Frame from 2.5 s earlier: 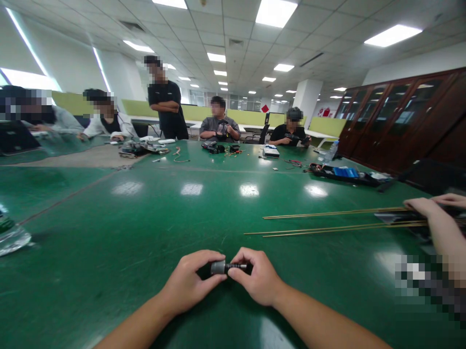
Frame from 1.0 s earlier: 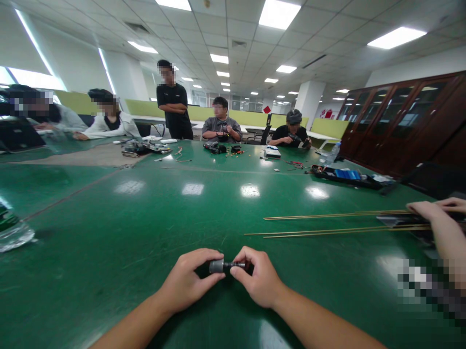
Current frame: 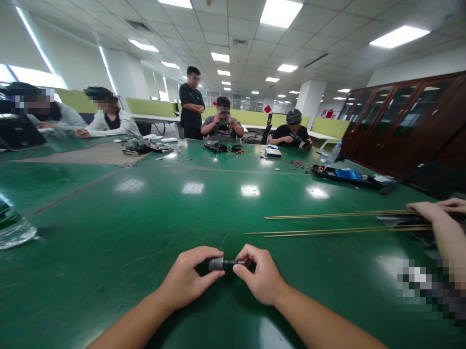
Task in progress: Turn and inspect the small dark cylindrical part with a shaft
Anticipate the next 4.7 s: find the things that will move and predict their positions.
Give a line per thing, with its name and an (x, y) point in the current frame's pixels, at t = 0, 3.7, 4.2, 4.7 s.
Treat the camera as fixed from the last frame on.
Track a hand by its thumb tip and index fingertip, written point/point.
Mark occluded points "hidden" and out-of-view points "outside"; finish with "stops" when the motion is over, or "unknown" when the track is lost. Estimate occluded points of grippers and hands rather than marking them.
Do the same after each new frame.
small dark cylindrical part with a shaft: (222, 264) hidden hidden (164, 250)
right hand: (237, 267)/(238, 266) (227, 296)/(223, 289) (227, 298)/(222, 289) (235, 276)/(233, 251)

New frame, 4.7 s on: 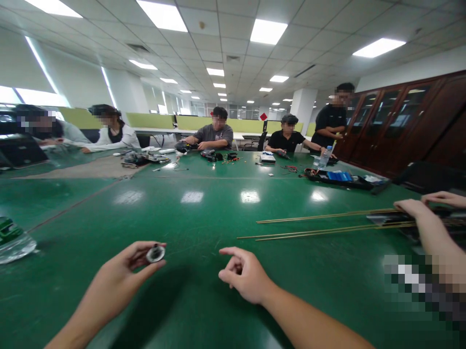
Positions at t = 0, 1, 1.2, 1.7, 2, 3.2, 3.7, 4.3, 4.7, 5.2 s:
small dark cylindrical part with a shaft: (155, 253) (211, 272) stops
left hand: (176, 262)/(173, 245) (208, 278)/(212, 266) (208, 278)/(213, 266) (210, 280)/(215, 269) (209, 281)/(214, 270) (208, 281)/(214, 269) stops
right hand: (221, 275)/(221, 253) (220, 281)/(217, 267) (220, 281)/(216, 270) (219, 282)/(216, 275) (218, 281)/(216, 277) (218, 280)/(217, 277) stops

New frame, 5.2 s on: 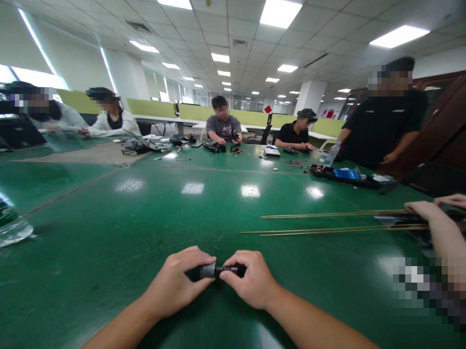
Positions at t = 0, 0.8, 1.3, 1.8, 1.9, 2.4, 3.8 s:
left hand: (211, 275)/(217, 264) (209, 274)/(216, 262) (210, 274)/(215, 261) (208, 271)/(213, 258) stops
right hand: (223, 274)/(224, 273) (224, 273)/(225, 272) (225, 273)/(226, 272) (227, 270)/(228, 270) (228, 270)/(228, 270) (229, 270)/(229, 269) (231, 265)/(231, 266)

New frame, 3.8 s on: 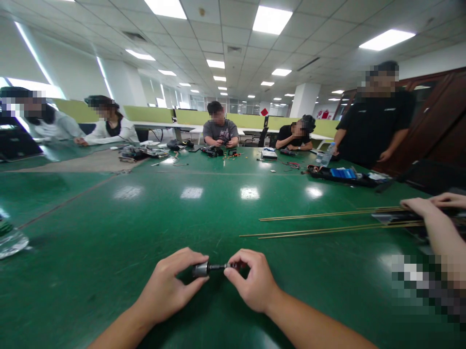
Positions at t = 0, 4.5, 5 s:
small dark cylindrical part with a shaft: (208, 269) hidden (215, 274)
right hand: (229, 269)/(229, 270) (223, 283)/(218, 282) (231, 286)/(227, 264)

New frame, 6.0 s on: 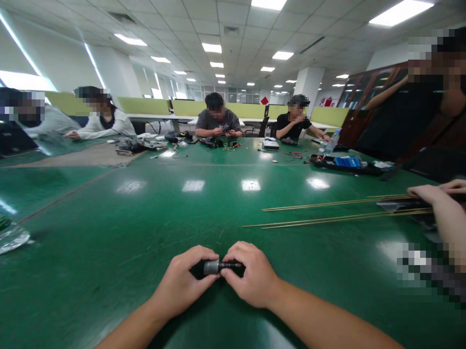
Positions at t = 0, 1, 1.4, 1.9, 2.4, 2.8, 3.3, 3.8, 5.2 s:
small dark cylindrical part with a shaft: (218, 267) (214, 269) (213, 267) (213, 267) (213, 265) (213, 268) (211, 272) (210, 270) (205, 267)
left hand: (216, 272)/(217, 261) (214, 274)/(214, 262) (212, 274)/(214, 262) (212, 272)/(213, 260) (212, 270)/(214, 258) (212, 274)/(213, 262) (209, 278)/(212, 265) (207, 277)/(210, 264) (202, 273)/(206, 258)

